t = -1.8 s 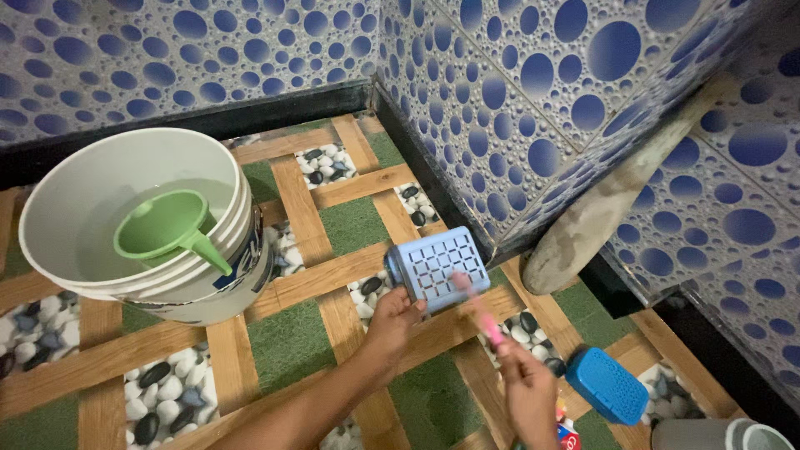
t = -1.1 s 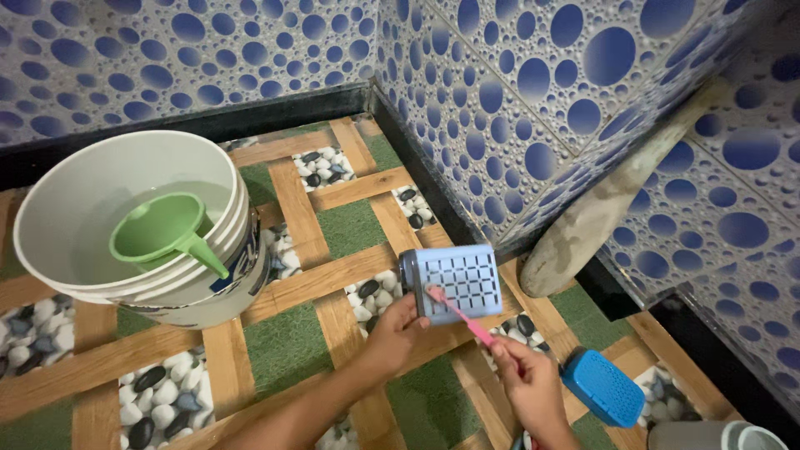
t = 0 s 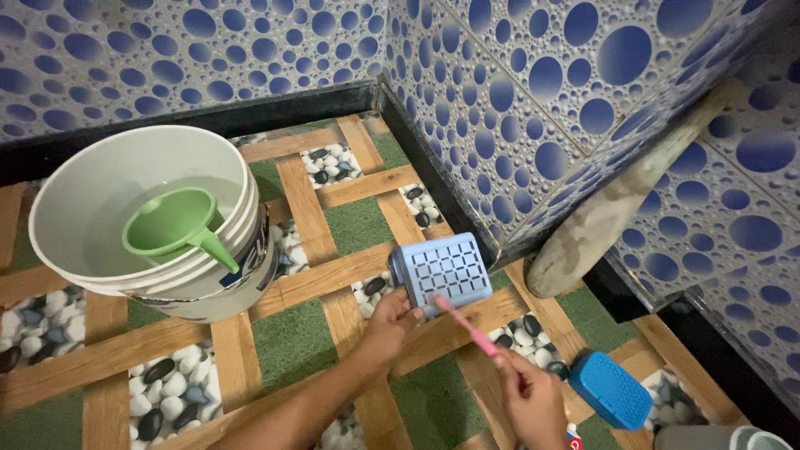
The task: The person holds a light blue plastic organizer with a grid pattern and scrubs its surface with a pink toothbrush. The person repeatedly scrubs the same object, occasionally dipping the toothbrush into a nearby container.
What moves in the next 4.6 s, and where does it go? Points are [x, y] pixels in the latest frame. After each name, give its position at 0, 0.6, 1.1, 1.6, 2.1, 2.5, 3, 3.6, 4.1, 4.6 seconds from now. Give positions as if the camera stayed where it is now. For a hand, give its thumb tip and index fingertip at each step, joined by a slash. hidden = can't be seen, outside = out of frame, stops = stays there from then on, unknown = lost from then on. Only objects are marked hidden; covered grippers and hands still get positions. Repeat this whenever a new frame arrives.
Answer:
light blue plastic grid organizer: [442, 273] [435, 267] [447, 271] [447, 277] [450, 290] [446, 290] [437, 275] [416, 305] [441, 320] [445, 301]
pink toothbrush: [476, 335] [510, 319] [470, 333] [484, 322] [488, 320] [465, 346] [461, 354] [480, 342] [486, 335] [469, 351]
left hand: [421, 313]/[425, 291] [421, 307]/[427, 290] [428, 309]/[438, 288] [427, 316]/[435, 292] [428, 326]/[410, 280] [434, 330]/[425, 275] [419, 310]/[414, 263] [403, 292]/[412, 300] [416, 304]/[420, 299] [416, 296]/[422, 284]
right hand: [500, 358]/[500, 352] [522, 354]/[521, 345] [496, 364]/[489, 347] [499, 348]/[496, 339] [503, 353]/[498, 347] [486, 364]/[474, 368] [483, 378]/[477, 380] [500, 367]/[493, 363] [499, 365]/[492, 363] [489, 375]/[484, 365]

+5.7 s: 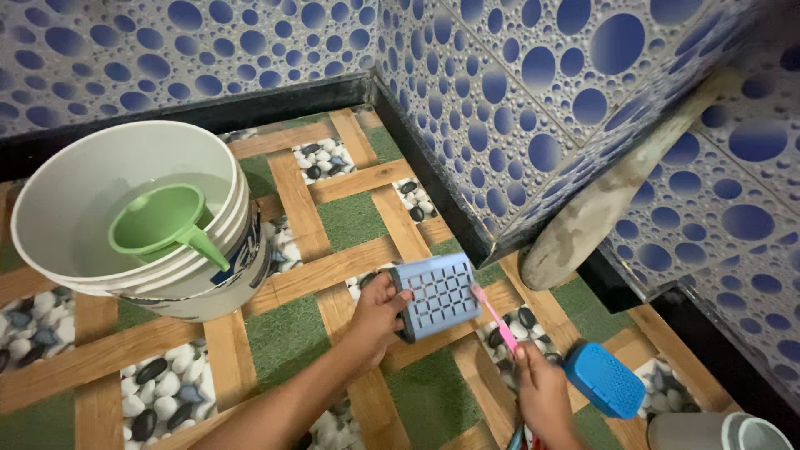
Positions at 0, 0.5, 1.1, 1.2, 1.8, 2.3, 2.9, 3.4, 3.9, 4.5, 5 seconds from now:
light blue plastic grid organizer: [435, 296] [430, 290] [433, 284] [428, 280] [435, 286] [430, 287] [432, 267] [433, 267] [427, 262] [433, 269] [438, 268]
pink toothbrush: [501, 325] [495, 336] [454, 340] [481, 325] [476, 315] [478, 325] [476, 319] [487, 314] [458, 331] [492, 301] [456, 320]
left hand: [408, 290]/[413, 281] [399, 285]/[406, 276] [404, 287]/[409, 274] [406, 288]/[410, 272] [401, 274]/[414, 283] [391, 271]/[413, 273] [410, 282]/[424, 280] [412, 289]/[425, 284] [411, 288]/[418, 282] [419, 297]/[427, 283] [424, 298]/[430, 281]
right hand: [520, 348]/[516, 356] [506, 361]/[498, 375] [477, 364]/[471, 363] [497, 346]/[492, 353] [490, 343]/[488, 345] [492, 347]/[488, 356] [490, 345]/[488, 350] [497, 339]/[491, 343] [486, 353]/[480, 355] [503, 332]/[498, 343] [480, 337]/[479, 350]

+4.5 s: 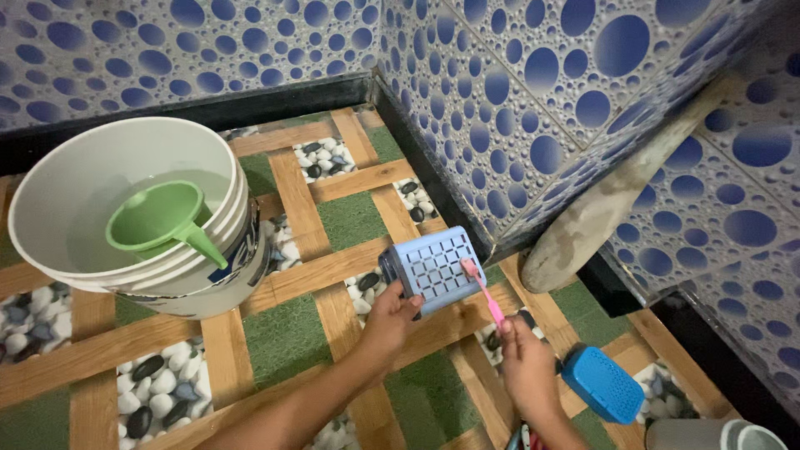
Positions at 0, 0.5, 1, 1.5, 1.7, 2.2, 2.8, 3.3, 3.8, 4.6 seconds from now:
light blue plastic grid organizer: [432, 270] [437, 269] [443, 275] [445, 271] [441, 273] [440, 264] [440, 291] [444, 297] [438, 301] [431, 293]
pink toothbrush: [491, 302] [455, 321] [488, 298] [459, 323] [502, 299] [460, 332] [456, 342] [448, 337] [447, 334] [453, 330]
left hand: [418, 298]/[426, 283] [422, 299]/[428, 281] [425, 306]/[428, 288] [428, 306]/[433, 284] [430, 304]/[433, 281] [428, 301]/[429, 282] [401, 271]/[417, 275] [398, 277]/[415, 270] [392, 274]/[415, 280] [393, 276]/[407, 283]
right hand: [501, 334]/[496, 346] [479, 339]/[477, 352] [501, 331]/[492, 343] [484, 346]/[478, 348] [508, 334]/[500, 344] [477, 357]/[471, 361] [474, 359]/[474, 359] [467, 351]/[467, 351] [465, 350]/[465, 355] [476, 349]/[469, 344]

